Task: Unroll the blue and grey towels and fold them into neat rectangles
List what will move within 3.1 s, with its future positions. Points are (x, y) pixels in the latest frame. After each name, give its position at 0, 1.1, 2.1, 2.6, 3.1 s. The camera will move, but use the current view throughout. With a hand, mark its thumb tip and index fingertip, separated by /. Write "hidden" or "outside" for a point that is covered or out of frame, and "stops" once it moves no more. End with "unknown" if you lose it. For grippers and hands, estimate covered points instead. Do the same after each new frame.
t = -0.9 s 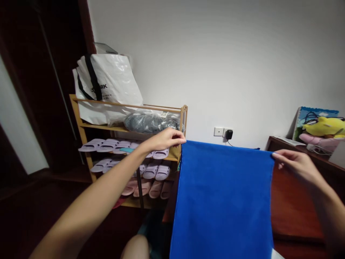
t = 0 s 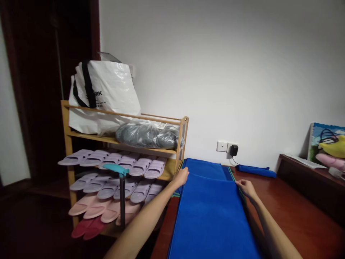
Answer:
blue towel: (212, 219) (211, 237) (224, 244) (227, 226) (207, 231)
left hand: (190, 175)/(188, 172) (204, 211)/(201, 197) (172, 226)/(166, 226) (182, 147)/(181, 148) (190, 172)/(190, 173)
right hand: (235, 181)/(238, 185) (222, 213)/(224, 199) outside (283, 174)/(278, 170) (229, 179)/(232, 186)

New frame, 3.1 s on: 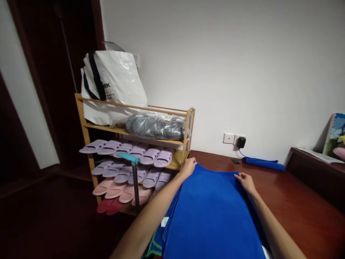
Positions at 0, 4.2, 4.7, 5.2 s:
blue towel: (264, 163) (264, 163) (264, 163) (261, 177)

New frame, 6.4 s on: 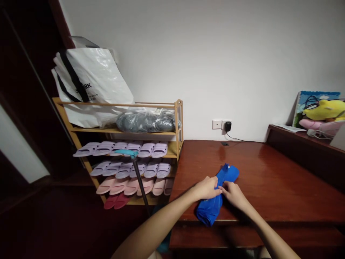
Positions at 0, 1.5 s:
blue towel: (217, 194) (235, 191)
left hand: (219, 193)/(217, 188) (194, 189)/(195, 177)
right hand: (219, 186)/(223, 192) (268, 189)/(267, 178)

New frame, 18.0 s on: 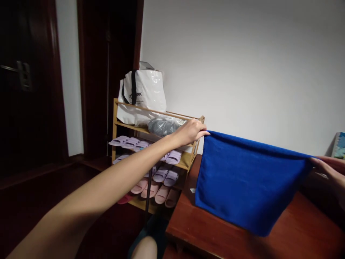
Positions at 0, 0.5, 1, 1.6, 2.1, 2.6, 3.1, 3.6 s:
blue towel: (248, 181) (256, 191) (242, 213) (223, 217) (221, 218) (218, 218) (220, 222) (220, 222)
left hand: (209, 134)/(204, 137) (204, 134)/(197, 138) (204, 151)/(197, 155) (202, 173)/(201, 170) (214, 181)/(215, 174) (220, 186)/(220, 179) (216, 194)/(213, 183) (216, 209)/(218, 195)

